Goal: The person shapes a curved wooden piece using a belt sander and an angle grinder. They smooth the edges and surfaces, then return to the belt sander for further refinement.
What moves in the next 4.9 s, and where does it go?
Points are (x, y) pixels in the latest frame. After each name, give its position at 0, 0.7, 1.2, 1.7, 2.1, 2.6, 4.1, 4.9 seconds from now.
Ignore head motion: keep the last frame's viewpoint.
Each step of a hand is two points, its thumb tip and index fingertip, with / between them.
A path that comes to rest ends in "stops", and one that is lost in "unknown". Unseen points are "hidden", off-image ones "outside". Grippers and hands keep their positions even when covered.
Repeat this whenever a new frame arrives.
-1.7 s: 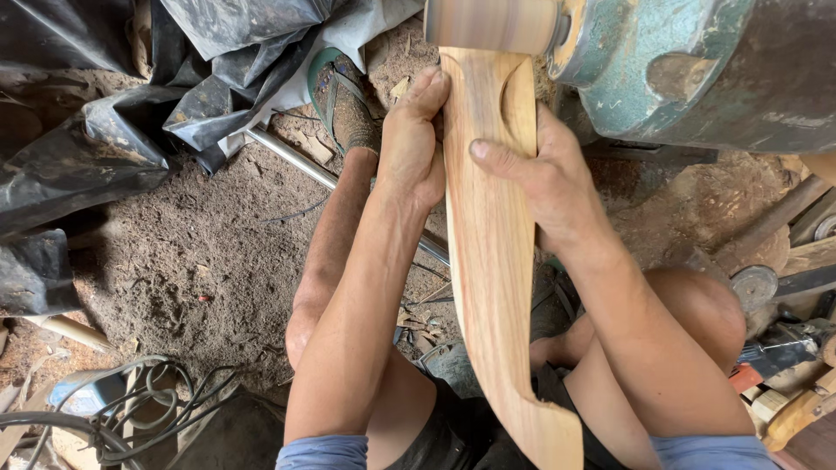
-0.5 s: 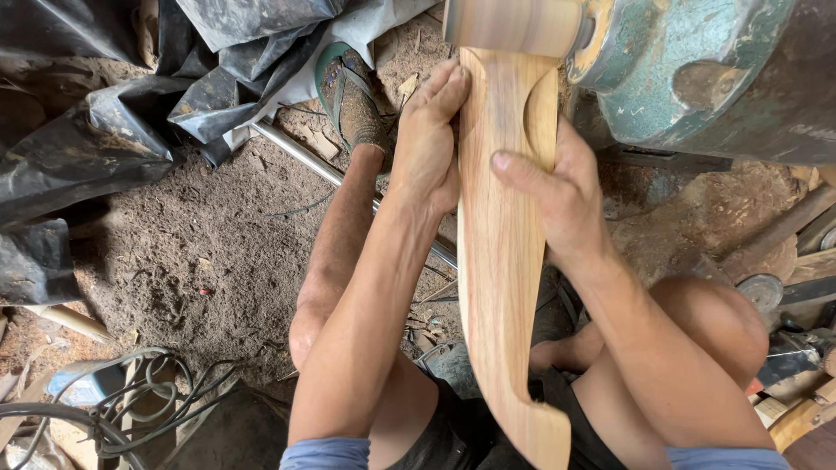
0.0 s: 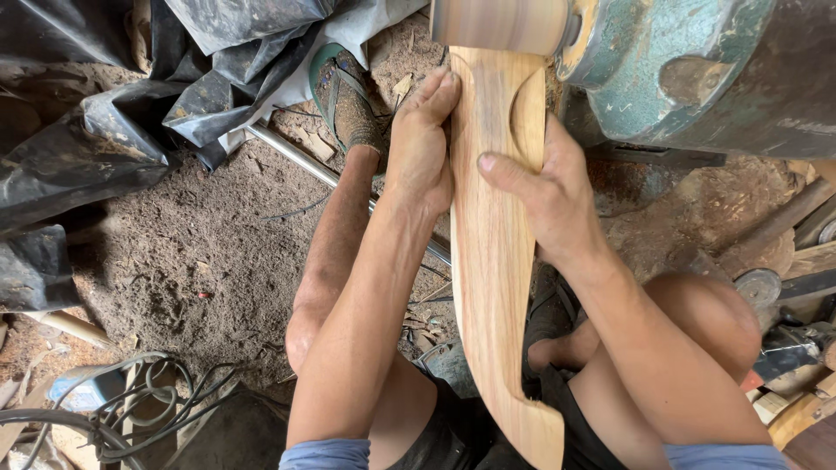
curved wooden piece: (494, 232) (516, 231) (522, 227) (530, 227) (509, 228) (486, 208) (496, 228) (501, 211)
left hand: (450, 76)/(475, 61) (460, 73)/(485, 46) (460, 75)/(482, 46) (466, 70)/(494, 48) (438, 69)/(461, 42) (417, 62)/(440, 33) (432, 86)/(452, 58) (436, 67)/(457, 37)
right hand: (488, 164)/(490, 114) (521, 153)/(511, 118) (524, 151)/(510, 117) (534, 141)/(517, 113) (509, 145)/(493, 123) (480, 135)/(466, 104) (496, 155)/(481, 126) (502, 146)/(488, 122)

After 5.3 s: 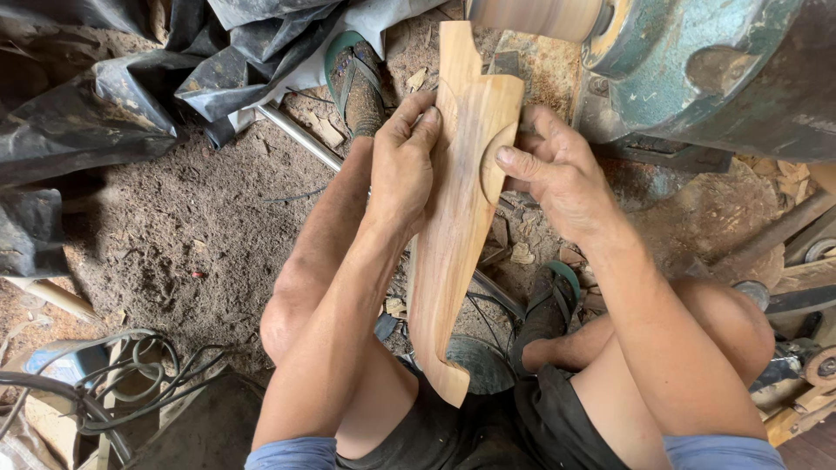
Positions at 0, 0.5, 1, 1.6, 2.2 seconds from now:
curved wooden piece: (456, 202) (448, 168) (358, 193) (399, 71) outside
left hand: (433, 118)/(451, 100) (441, 139)/(448, 107) (331, 178)/(367, 155) outside (456, 41)/(443, 29)
right hand: (504, 155)/(500, 117) (479, 206)/(474, 181) (445, 256)/(433, 218) (683, 120)/(700, 121) (685, 123)/(698, 100)

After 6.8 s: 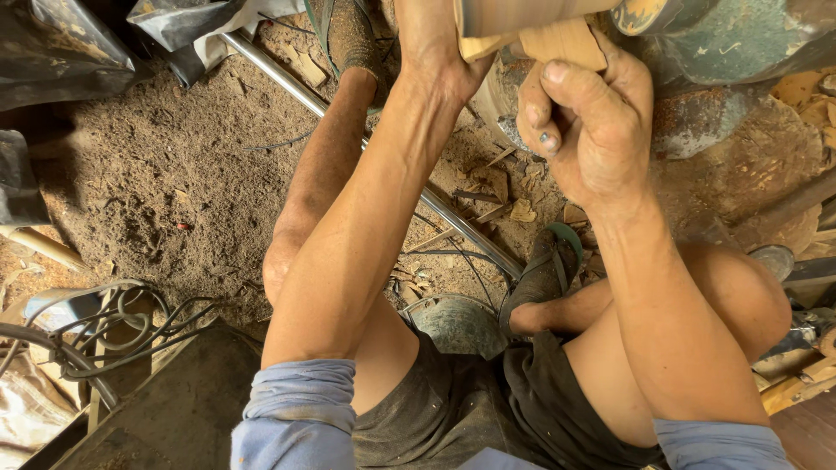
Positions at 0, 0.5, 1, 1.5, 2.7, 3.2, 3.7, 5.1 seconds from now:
curved wooden piece: (529, 37) (534, 37) (529, 47) (404, 45) (483, 198) (523, 173) stops
left hand: outside outside outside (429, 93)/(442, 91) (429, 83)/(435, 46) (466, 45)/outside (464, 56)/(469, 10) (421, 26)/outside
right hand: (559, 67)/(535, 68) (568, 72)/(548, 84) (561, 83)/(539, 86) (553, 141)/(552, 139) (466, 146)/(466, 88) (512, 109)/(503, 56) (512, 119)/(505, 53) (494, 92)/(474, 42)

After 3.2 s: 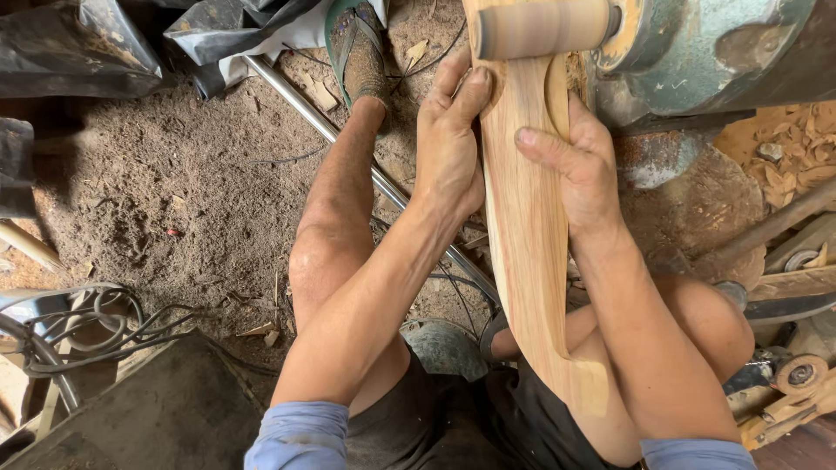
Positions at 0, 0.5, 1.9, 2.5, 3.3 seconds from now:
curved wooden piece: (528, 196) (526, 198) (523, 197) (522, 209) (542, 211)
left hand: (485, 78)/(487, 40) (483, 88)/(489, 49) (445, 58)/(458, 27) (457, 80)/(472, 44) (493, 76)/(504, 41)
right hand: (524, 137)/(517, 91) (523, 146)/(519, 89) (509, 121)/(493, 76) (513, 150)/(507, 91) (543, 148)/(541, 87)

